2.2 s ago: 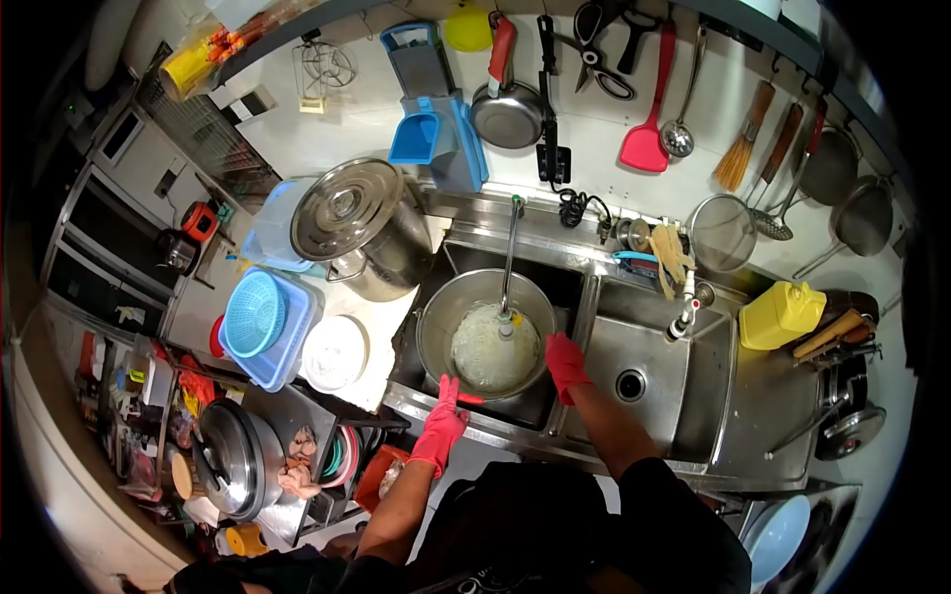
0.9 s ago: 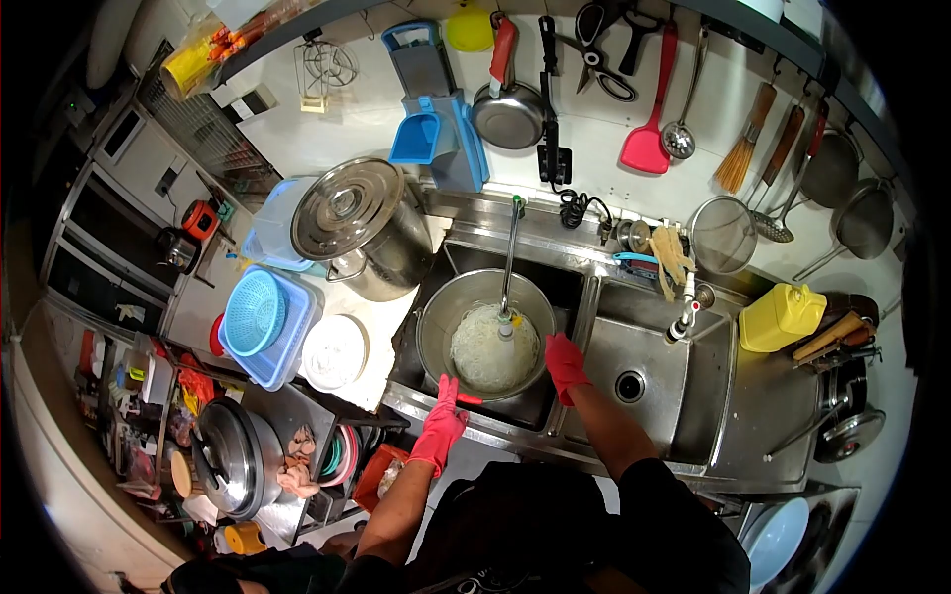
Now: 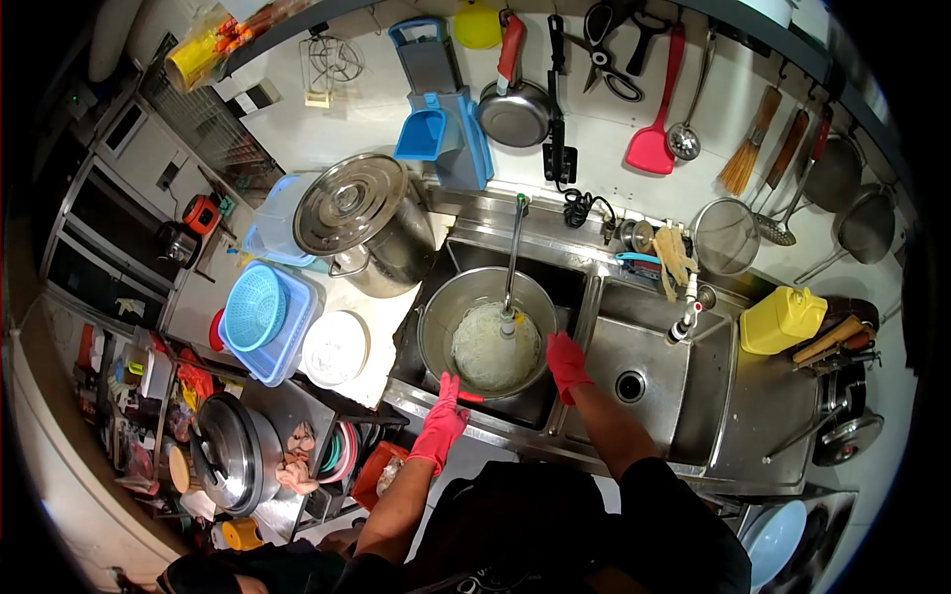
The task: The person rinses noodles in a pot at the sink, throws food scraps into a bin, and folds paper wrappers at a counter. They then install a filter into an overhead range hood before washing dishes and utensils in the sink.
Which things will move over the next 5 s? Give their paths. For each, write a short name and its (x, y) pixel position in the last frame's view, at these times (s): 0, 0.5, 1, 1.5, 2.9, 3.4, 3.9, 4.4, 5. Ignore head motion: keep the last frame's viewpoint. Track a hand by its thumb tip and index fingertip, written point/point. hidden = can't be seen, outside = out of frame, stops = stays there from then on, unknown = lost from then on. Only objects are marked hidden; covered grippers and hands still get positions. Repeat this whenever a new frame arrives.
long swivel faucet spout: (513, 261) (513, 261) (513, 261) (513, 261) (513, 261) (513, 261) (513, 261) (516, 256) (566, 218)
right hand: (550, 333)/(556, 340) (551, 333)/(557, 340) (549, 335)/(556, 340) (550, 333)/(556, 340) (550, 332)/(558, 340) (550, 333)/(558, 338) (550, 335)/(557, 335) (497, 290)/(497, 286) (588, 246)/(596, 245)

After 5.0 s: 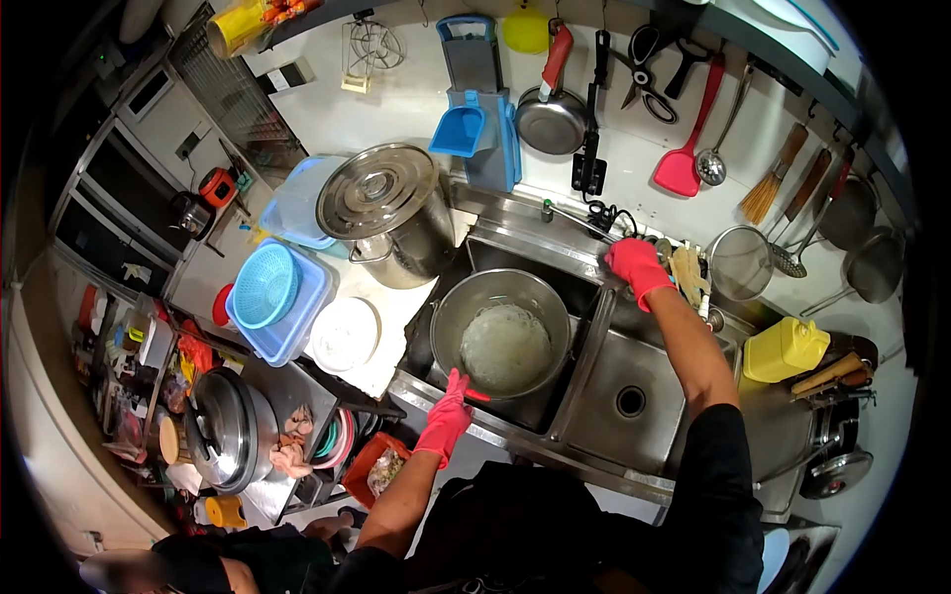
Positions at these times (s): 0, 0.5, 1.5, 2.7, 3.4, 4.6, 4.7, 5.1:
steel pail with red handle grip: (499, 334) (500, 333) (481, 330) (435, 497) (446, 558) (547, 472) (541, 453) (541, 453)
long swivel faucet spout: (588, 229) (611, 246) stops
left hand: (468, 409)/(464, 376) (468, 408)/(466, 375) (473, 313)/(498, 305) (364, 545)/(426, 485) (428, 566)/(445, 552) outside outside outside
right hand: (610, 258)/(617, 258) (500, 381)/(499, 372) (487, 344)/(489, 339) (403, 566)/(407, 561) (432, 580)/(433, 576) (547, 509)/(552, 507) (544, 523)/(550, 526) (562, 543)/(564, 542)

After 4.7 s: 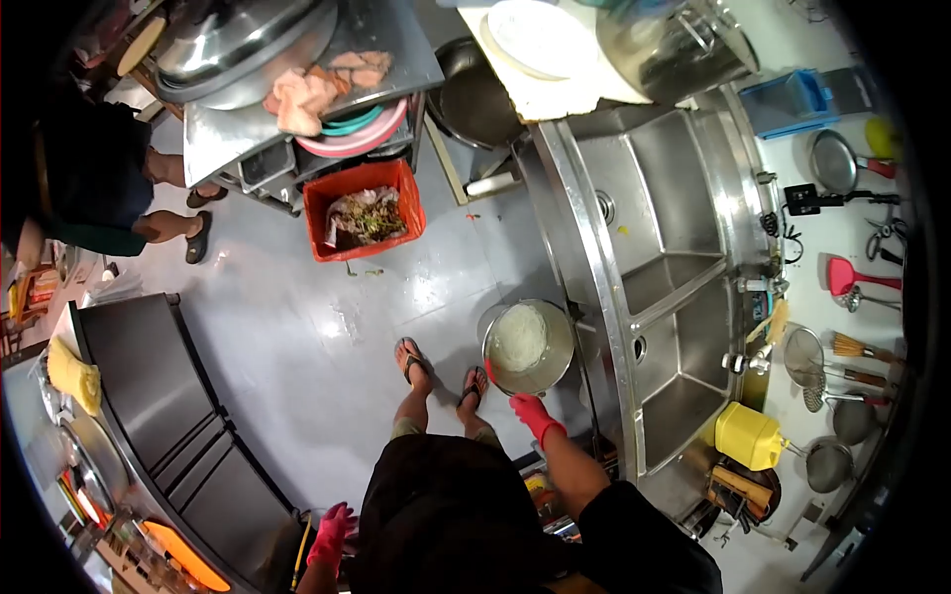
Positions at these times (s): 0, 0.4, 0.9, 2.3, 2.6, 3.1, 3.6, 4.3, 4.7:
left hand: (344, 507)/(344, 503) (339, 452)/(342, 445) (339, 455)/(341, 448) (349, 411)/(350, 405) (348, 399)/(351, 389) (341, 473)/(341, 466) (343, 526)/(346, 520) (331, 525)/(334, 521) (294, 500)/(294, 495)
right hand: (510, 399)/(511, 406) (530, 438)/(526, 437) (549, 436)/(551, 428) (572, 494)/(573, 491) (564, 488)/(561, 492) (550, 465)/(552, 462) (488, 501)/(493, 499) (452, 497)/(458, 497) (517, 435)/(521, 435)

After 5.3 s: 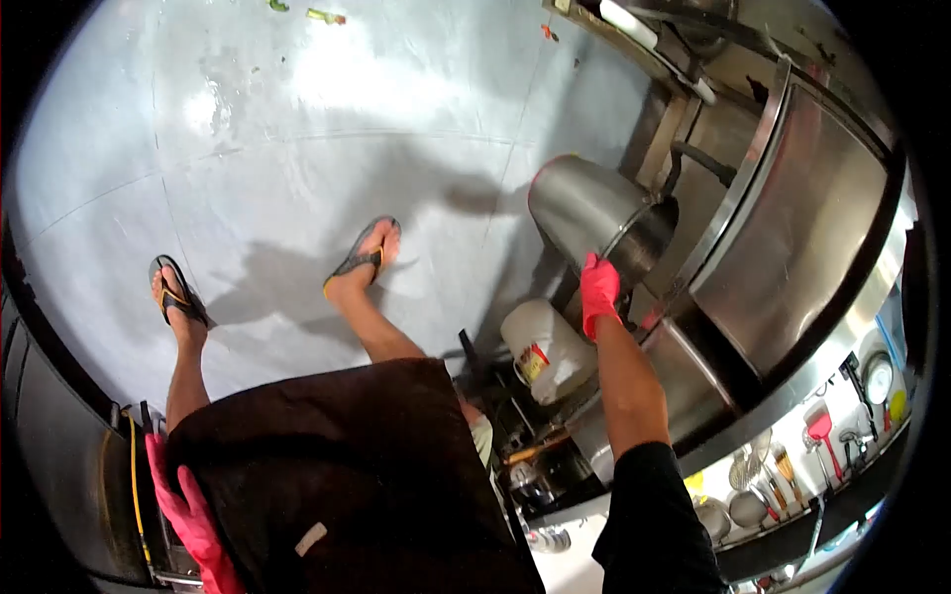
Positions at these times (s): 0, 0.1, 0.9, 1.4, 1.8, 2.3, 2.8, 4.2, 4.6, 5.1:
left hand: (178, 468)/(150, 438) (181, 467)/(153, 436) (166, 480)/(139, 450) (130, 511)/(101, 482) (130, 570)/(102, 549) outside (681, 491)/(689, 472) (682, 494)/(688, 485) outside/(636, 583) outside
right hand: (590, 248)/(595, 264) (597, 236)/(602, 254) (555, 309)/(574, 295) (400, 480)/(400, 473) (387, 522)/(390, 509) (448, 464)/(448, 461) (498, 401)/(495, 400) (481, 445)/(482, 437) (422, 581)/(412, 577) (422, 585)/(404, 577)

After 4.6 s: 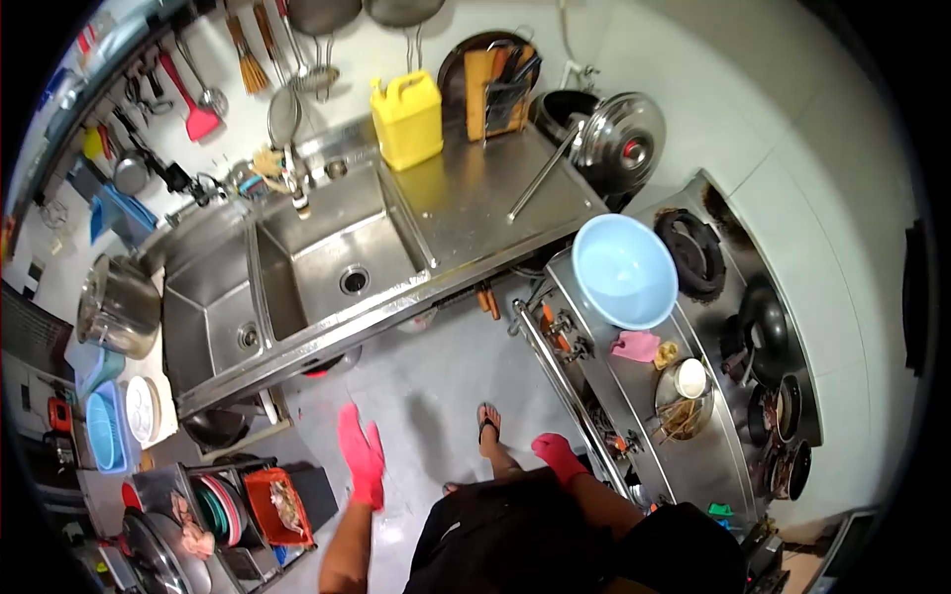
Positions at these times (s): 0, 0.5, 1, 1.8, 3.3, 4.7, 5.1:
small clear plastic container of scraps: (666, 353) (666, 353) (666, 353) (666, 353) (666, 353) (422, 471) (319, 548)
steel bowl with chopsticks and white cup: (684, 399) (684, 399) (684, 399) (689, 402) (688, 422) hidden hidden
left hand: (373, 429)/(353, 410) (395, 559)/(394, 559) (411, 523)/(413, 529) (451, 469)/(448, 475) (446, 495)/(443, 499) (399, 513)/(402, 485) outside/(287, 568)
right hand: (534, 443)/(535, 447) (554, 435)/(556, 442) (559, 399)/(555, 399) (681, 432)/(668, 439) (655, 362)/(653, 366) (434, 489)/(432, 489) (304, 574)/(309, 572)

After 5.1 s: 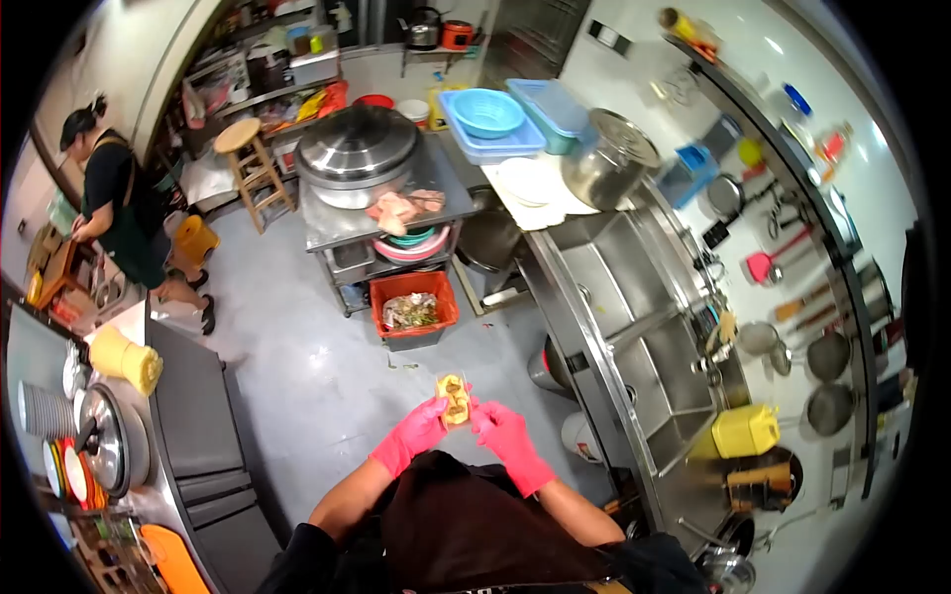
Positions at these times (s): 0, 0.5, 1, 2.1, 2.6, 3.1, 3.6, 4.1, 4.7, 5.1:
small clear plastic container of scraps: (453, 399) (406, 343) (406, 311) (401, 332) (405, 328) (395, 335) (394, 329) (393, 318) (401, 292) (452, 280)
red plastic waste basket: (413, 304) (413, 304) (413, 304) (413, 304) (413, 304) (413, 304) (414, 302) (418, 292) stops
left hand: (444, 398)/(468, 390) (388, 328)/(410, 324) (398, 270)/(413, 275) (392, 296)/(399, 299) (398, 298)/(410, 298) (382, 299)/(395, 305) (399, 291)/(410, 302) (414, 282)/(396, 293) (417, 264)/(419, 267) (480, 279)/(477, 270)
right hand: (478, 417)/(475, 418) (399, 317)/(395, 309) (405, 269)/(404, 269) (402, 292)/(402, 293) (403, 297)/(405, 296) (414, 281)/(416, 280) (432, 290)/(432, 287) (445, 290)/(444, 290) (491, 259)/(477, 268) (568, 283)/(545, 275)

